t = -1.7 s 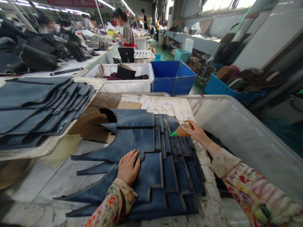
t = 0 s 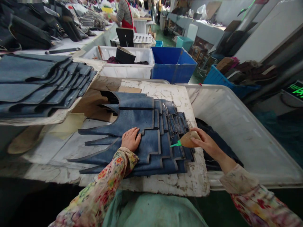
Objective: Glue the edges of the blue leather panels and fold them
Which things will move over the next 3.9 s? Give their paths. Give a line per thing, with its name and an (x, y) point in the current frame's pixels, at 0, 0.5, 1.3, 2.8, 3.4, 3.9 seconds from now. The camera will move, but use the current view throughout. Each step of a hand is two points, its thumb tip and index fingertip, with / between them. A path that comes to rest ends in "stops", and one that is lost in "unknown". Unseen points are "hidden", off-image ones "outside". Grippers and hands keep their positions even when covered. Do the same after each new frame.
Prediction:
amber glue squeeze bottle with green nozzle: (189, 139) (189, 152) (185, 137) (176, 110) (174, 110) (178, 120)
right hand: (192, 138)/(190, 130) (192, 153)/(190, 142) (187, 138)/(188, 129) (176, 109)/(179, 104) (174, 108)/(178, 104) (178, 115)/(179, 113)

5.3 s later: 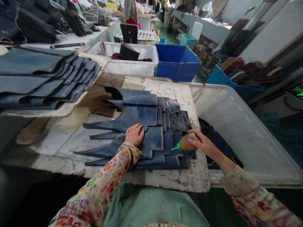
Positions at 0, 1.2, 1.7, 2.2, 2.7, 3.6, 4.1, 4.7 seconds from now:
amber glue squeeze bottle with green nozzle: (187, 143) (180, 122) (179, 117) (178, 111) (176, 104) (173, 95) (174, 97) (174, 98)
right hand: (189, 140)/(188, 133) (180, 121)/(183, 114) (179, 117)/(181, 110) (178, 111)/(181, 104) (176, 102)/(180, 98) (172, 91)/(176, 90) (174, 92)/(177, 92) (174, 93)/(176, 93)

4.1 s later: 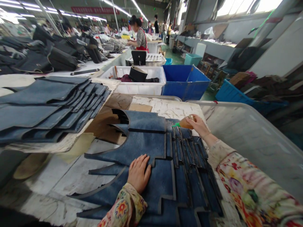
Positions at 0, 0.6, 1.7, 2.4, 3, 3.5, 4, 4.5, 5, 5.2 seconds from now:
amber glue squeeze bottle with green nozzle: (187, 123) (187, 124) (190, 140) (193, 155) (194, 152) (193, 150) (187, 141) (187, 139) (188, 149) (190, 152)
right hand: (187, 119)/(189, 116) (186, 119)/(187, 118) (191, 137)/(191, 132) (193, 150)/(192, 144) (196, 152)/(195, 143) (196, 149)/(196, 140) (187, 141)/(190, 132) (188, 139)/(190, 131) (190, 145)/(190, 140) (190, 146)/(189, 141)

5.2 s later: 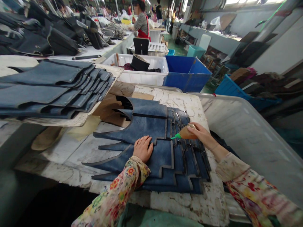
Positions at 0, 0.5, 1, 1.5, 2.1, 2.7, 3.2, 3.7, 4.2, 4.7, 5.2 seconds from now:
amber glue squeeze bottle with green nozzle: (187, 132) (187, 135) (189, 145) (192, 155) (190, 161) (189, 160) (187, 141) (185, 137) (183, 123) (184, 124) (181, 133)
right hand: (188, 127)/(187, 124) (189, 130)/(188, 127) (191, 140)/(190, 135) (195, 155)/(193, 146) (193, 163)/(191, 151) (192, 160)/(191, 148) (189, 140)/(190, 132) (187, 136)/(189, 128) (184, 123)/(187, 116) (186, 121)/(188, 117) (182, 130)/(182, 125)

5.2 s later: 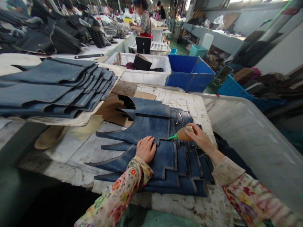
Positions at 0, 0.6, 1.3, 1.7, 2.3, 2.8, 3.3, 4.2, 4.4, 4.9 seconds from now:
amber glue squeeze bottle with green nozzle: (185, 134) (184, 125) (184, 122) (184, 118) (182, 109) (180, 105) (181, 106) (182, 110) (182, 109) (183, 114)
right hand: (186, 131)/(186, 126) (185, 126)/(187, 119) (185, 122)/(186, 115) (185, 118)/(188, 111) (183, 107)/(186, 103) (180, 100)/(183, 99) (182, 100)/(182, 102) (183, 103)/(183, 104) (184, 105)/(184, 104) (185, 111)/(186, 108)

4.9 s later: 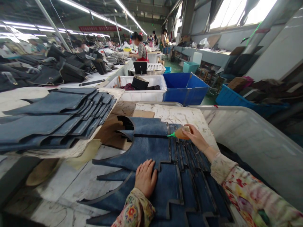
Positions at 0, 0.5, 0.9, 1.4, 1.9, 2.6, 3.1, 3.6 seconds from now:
amber glue squeeze bottle with green nozzle: (182, 133) (182, 138) (182, 141) (183, 150) (189, 157) (210, 176) (202, 161) (212, 175)
left hand: (154, 170)/(155, 162) (154, 170)/(155, 162) (155, 170)/(155, 162) (155, 171)/(155, 163) (155, 170)/(155, 162) (149, 190)/(150, 178) (145, 207)/(146, 194) (144, 211)/(146, 198)
right hand: (184, 130)/(184, 126) (182, 137)/(183, 131) (183, 140)/(184, 133) (183, 149)/(183, 142) (193, 152)/(190, 147) (213, 178)/(215, 164) (201, 162)/(204, 152) (216, 170)/(214, 163)

